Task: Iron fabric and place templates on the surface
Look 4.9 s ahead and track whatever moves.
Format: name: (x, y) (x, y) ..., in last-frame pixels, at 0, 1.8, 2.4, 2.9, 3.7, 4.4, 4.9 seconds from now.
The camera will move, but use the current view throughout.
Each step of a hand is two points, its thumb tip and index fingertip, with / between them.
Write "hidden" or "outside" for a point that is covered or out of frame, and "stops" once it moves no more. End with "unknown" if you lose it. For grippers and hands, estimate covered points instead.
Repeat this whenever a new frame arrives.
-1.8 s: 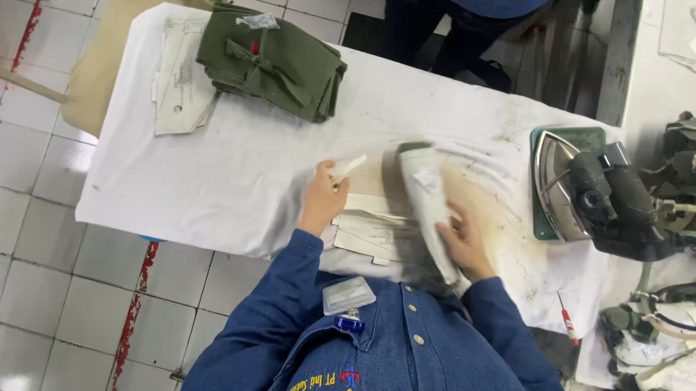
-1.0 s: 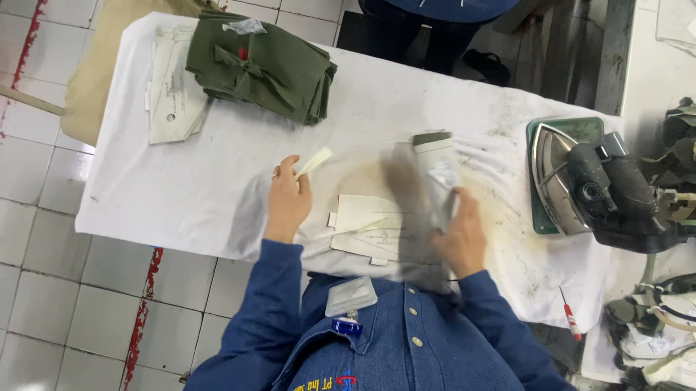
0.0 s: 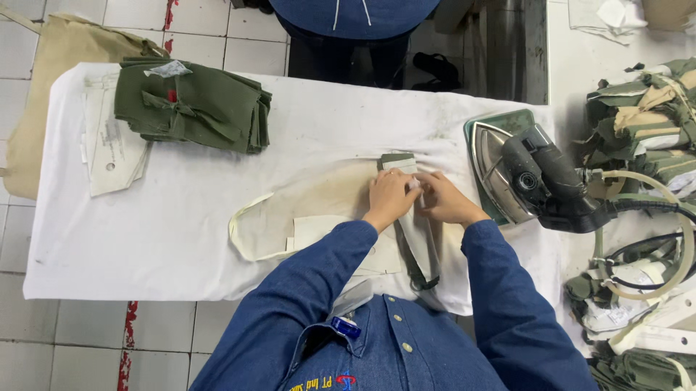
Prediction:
cream fabric strip: hidden (628, 314) (407, 246) (390, 302) (365, 267) (338, 265) (360, 270)
small printed tag: (414, 182) (391, 217) (376, 265) (352, 268) (331, 251) stops
left hand: (419, 190)/(409, 190) (397, 226)/(394, 216) (377, 269)/(380, 256) (348, 274)/(347, 269) (328, 254)/(328, 244) (337, 255)/(335, 249) (330, 245)/(337, 245)
right hand: (419, 214)/(411, 177) (681, 325)/(693, 316) (416, 237)/(405, 227) (350, 253)/(324, 238) (361, 237)/(355, 241) (342, 251)/(340, 252) (353, 243)/(342, 246)

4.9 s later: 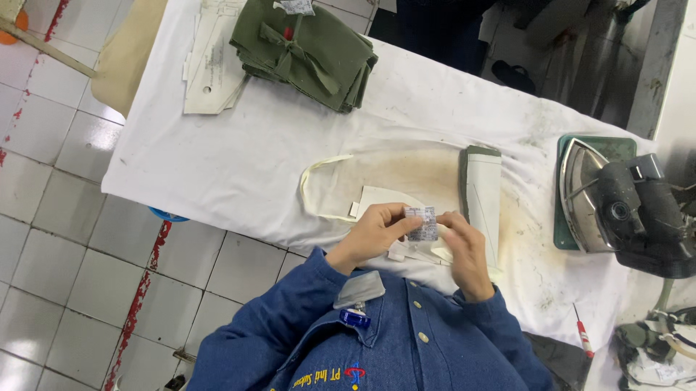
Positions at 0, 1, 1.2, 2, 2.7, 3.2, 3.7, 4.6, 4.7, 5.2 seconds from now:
cream fabric strip: (306, 203) (306, 203) (306, 203) (306, 203) (312, 170) (313, 190) (351, 210) (407, 191) (411, 193) (428, 210)
cream fabric strip: (444, 253) (431, 256) (427, 257) (434, 243) (352, 223) (389, 223) (448, 197) (397, 245) (396, 253) (437, 249)
small printed tag: (421, 224) (419, 220) (410, 223) (374, 201) hidden hidden hidden hidden hidden (431, 278)
left hand: (422, 220)/(425, 222) (419, 217)/(409, 207) (395, 220)/(401, 213) (357, 203)/(357, 201) (318, 169)/(315, 156) (399, 154)/(402, 163) (444, 212)/(438, 232) (421, 210)/(418, 209) (407, 228)/(402, 214) (432, 217)/(426, 218)
right hand: (445, 224)/(429, 226) (427, 227)/(423, 228) (419, 226)/(415, 226) (391, 191)/(386, 198) (383, 243)/(384, 229) (441, 251)/(423, 250) (445, 204)/(456, 194) (405, 228)/(404, 223) (408, 238)/(406, 235) (437, 233)/(431, 229)

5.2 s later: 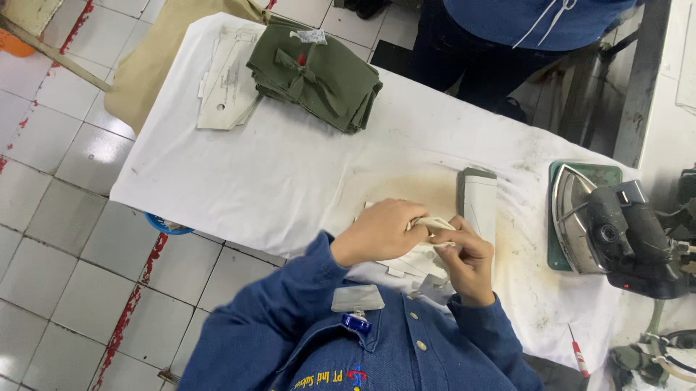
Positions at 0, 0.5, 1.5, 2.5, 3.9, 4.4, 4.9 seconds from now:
cream fabric strip: (427, 223) (437, 233) (438, 226) (454, 238) (449, 221) (452, 215) (453, 225)
small printed tag: (432, 287) (415, 288) (419, 284) hidden (408, 274) hidden hidden
left hand: (433, 227)/(427, 230) (442, 232)/(444, 230) (433, 230)/(436, 209) (457, 237)/(458, 232) (443, 215)/(449, 212) (444, 214)/(450, 207) (448, 219)/(454, 210)
right hand: (437, 243)/(432, 239) (453, 217)/(447, 217) (444, 225)/(440, 222) (463, 217)/(464, 220) (452, 224)/(484, 224) (452, 214)/(452, 211) (453, 231)/(447, 220)

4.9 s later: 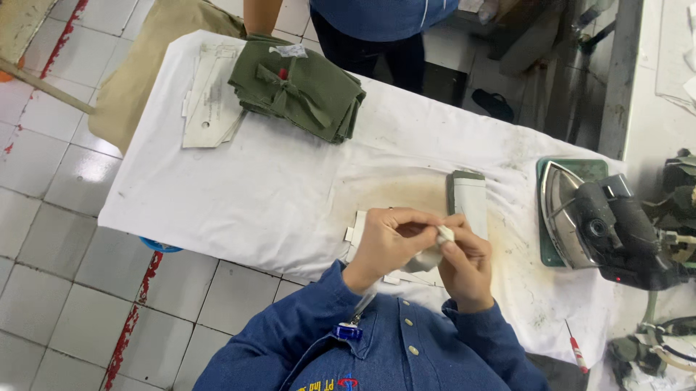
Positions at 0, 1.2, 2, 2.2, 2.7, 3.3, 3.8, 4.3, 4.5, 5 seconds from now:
cream fabric strip: (443, 234) (429, 235) (408, 226) (396, 243) (375, 258) (350, 275) (299, 222) (245, 213) (251, 214) (267, 197)
cream fabric strip: (426, 261) (423, 264) (420, 264) (403, 266) (398, 267) (373, 272) (334, 233) (261, 187) (273, 190) (291, 200)
left hand: (437, 230)/(442, 221) (428, 237)/(421, 239) (402, 218)/(400, 223) (395, 219)/(390, 234) (375, 242)/(363, 260) (337, 244)/(338, 259) (277, 230)/(286, 245) (235, 199)/(242, 227) (239, 205)/(252, 223) (268, 200)/(253, 179)
right hand: (443, 240)/(437, 230) (446, 242)/(452, 227) (422, 225)/(413, 212) (402, 232)/(398, 219) (380, 264)/(383, 260) (357, 241)/(359, 222) (317, 208)/(314, 178) (280, 219)/(303, 166) (279, 197)/(279, 190) (291, 207)/(284, 207)

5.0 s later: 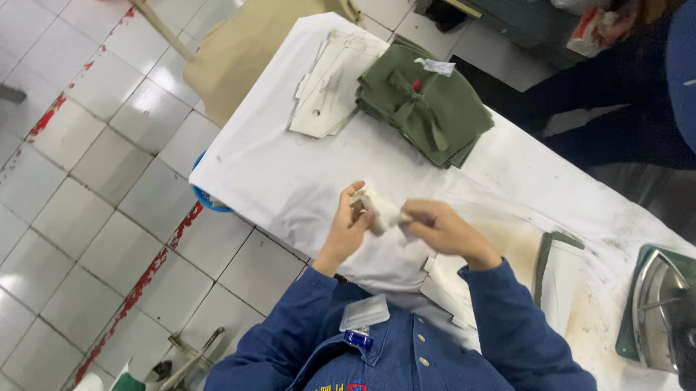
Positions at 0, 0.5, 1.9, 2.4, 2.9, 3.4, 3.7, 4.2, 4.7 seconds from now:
olive green fabric stack: (556, 291) (556, 291) (542, 305) (553, 312) (549, 307) (532, 295) (534, 297) (528, 299) (526, 297)
cream fabric strip: (374, 210) (287, 222) (295, 229) stops
cream fabric strip: (394, 217) (348, 163) (360, 163) stops
white curved paper template: (451, 286) (451, 286) (457, 235) (443, 237) stops
left hand: (372, 211)/(359, 184) (291, 229)/(284, 220) (465, 244)/(460, 223) (537, 323)/(530, 299) (544, 319)/(520, 297) (505, 292)/(491, 276) (500, 296)/(489, 269) (494, 304)/(477, 272) (496, 279)/(489, 249)
right hand: (405, 231)/(396, 228) (375, 153)/(363, 141) (524, 312)/(542, 296) (547, 308)/(541, 299) (548, 305)/(537, 299) (552, 298)/(547, 309) (550, 303)/(577, 292) (519, 284)/(545, 267) (523, 293)/(533, 273)

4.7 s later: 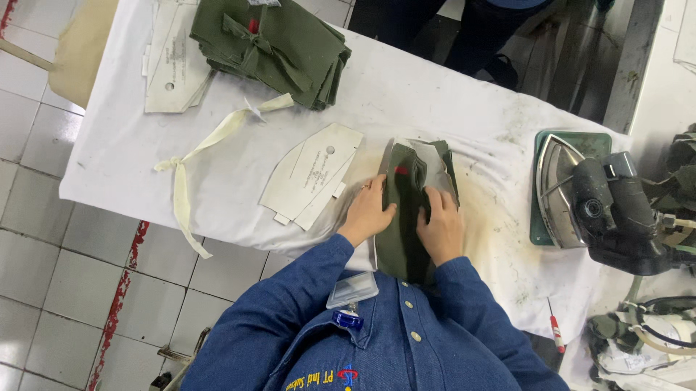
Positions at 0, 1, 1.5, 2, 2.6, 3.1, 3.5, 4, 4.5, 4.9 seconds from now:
olive green fabric stack: (405, 212) (409, 221) (433, 158) (433, 158) (433, 158) (417, 206) (424, 206) (400, 201) (402, 209) (402, 209)
olive green fabric stack: hidden (457, 218) (471, 225) (444, 226) (434, 233) (452, 233) (489, 247) (425, 213) (426, 206) (428, 215)
tan fabric stack with white paper: hidden (424, 177) (417, 212) (394, 199) (384, 187) (337, 165) stops
left hand: (392, 204)/(383, 177) (411, 195)/(405, 174) (437, 201)/(407, 205) (386, 188)/(378, 184) (399, 188)/(385, 132) (406, 195)/(398, 181) (401, 179)/(392, 179) (392, 207)/(387, 178) (406, 196)/(390, 168) (401, 191)/(404, 183)
right hand: (424, 210)/(427, 188) (466, 235)/(466, 224) (468, 238)/(470, 233) (456, 223)/(456, 222) (446, 228)/(447, 222) (480, 237)/(479, 229) (518, 254)/(517, 241) (448, 216)/(450, 210) (441, 197)/(464, 179) (440, 181)/(447, 168)

